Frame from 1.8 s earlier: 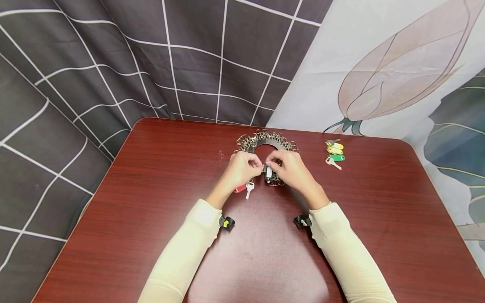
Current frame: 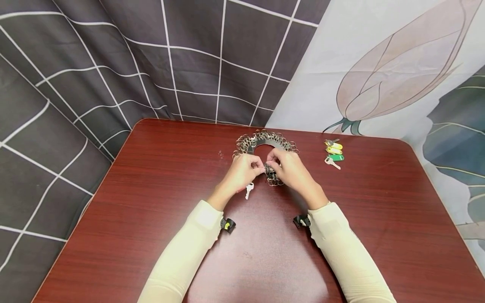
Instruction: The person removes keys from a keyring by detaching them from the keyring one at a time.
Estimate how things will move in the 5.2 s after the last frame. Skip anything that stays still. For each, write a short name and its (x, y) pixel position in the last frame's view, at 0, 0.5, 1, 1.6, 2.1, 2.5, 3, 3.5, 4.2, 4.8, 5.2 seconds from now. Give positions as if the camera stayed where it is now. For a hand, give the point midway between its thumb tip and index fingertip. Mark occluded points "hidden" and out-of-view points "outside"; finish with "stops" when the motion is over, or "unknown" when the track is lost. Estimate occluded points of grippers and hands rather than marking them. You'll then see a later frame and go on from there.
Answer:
key with black tag: (269, 172) (267, 173) (268, 173) (267, 171) (275, 163) (281, 158) (302, 155) (340, 162) (345, 175) (333, 174) (334, 174)
left hand: (266, 171) (265, 169) (266, 172) (266, 176) (265, 188) (266, 189) (254, 188) (240, 190) (230, 185) (231, 185) (234, 185)
right hand: (271, 162) (268, 164) (269, 165) (272, 163) (280, 154) (288, 150) (310, 146) (352, 152) (351, 167) (336, 169) (315, 164)

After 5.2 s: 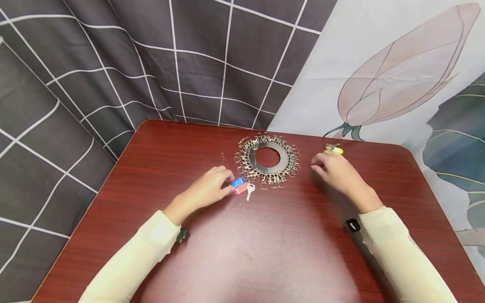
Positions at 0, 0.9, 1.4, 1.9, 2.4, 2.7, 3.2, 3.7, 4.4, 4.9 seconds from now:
key with red tag: (246, 189) (246, 189) (246, 191) (249, 190) (251, 189) (254, 187) (260, 188) (266, 185) (264, 184) (262, 182)
left hand: (236, 186) (248, 183) (248, 183) (248, 183) (254, 182) (255, 182) (256, 177) (262, 177) (260, 171) (260, 170)
right hand: (316, 167) (260, 177) (259, 181) (262, 182) (262, 177) (263, 176) (264, 178) (269, 175) stops

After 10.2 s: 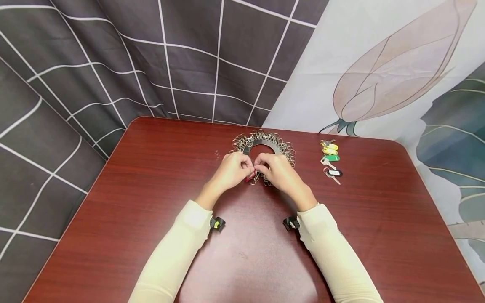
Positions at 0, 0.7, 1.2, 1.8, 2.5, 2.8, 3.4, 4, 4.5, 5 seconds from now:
key with red tag: (252, 175) (251, 177) (253, 174) (258, 172) (278, 160) (287, 156) (329, 168) (353, 184) hidden hidden
left hand: (256, 171) (256, 171) (257, 171) (257, 175) (253, 187) (254, 184) (237, 180) (223, 178) (225, 174) (234, 179)
right hand: (258, 167) (259, 166) (258, 166) (265, 160) (284, 149) (299, 146) (341, 159) (363, 177) (336, 180) (326, 181)

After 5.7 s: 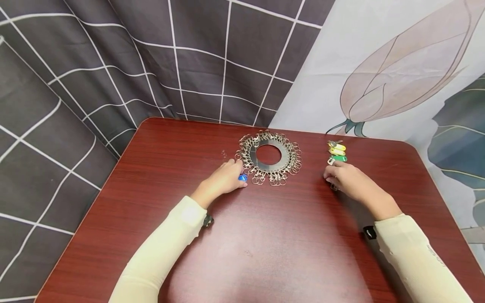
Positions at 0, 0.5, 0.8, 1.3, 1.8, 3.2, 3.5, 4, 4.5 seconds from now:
key with blue tag: (242, 178) (245, 179) (245, 179) (246, 177) (250, 174) (267, 173) (268, 175) stops
left hand: (247, 180) (246, 183) (246, 182) (250, 180) (256, 176) (261, 169) (262, 169) (260, 171) (263, 167)
right hand: (331, 180) (313, 173) (293, 174) (261, 180) (258, 176) (263, 174) (266, 172) (268, 168) (267, 167)

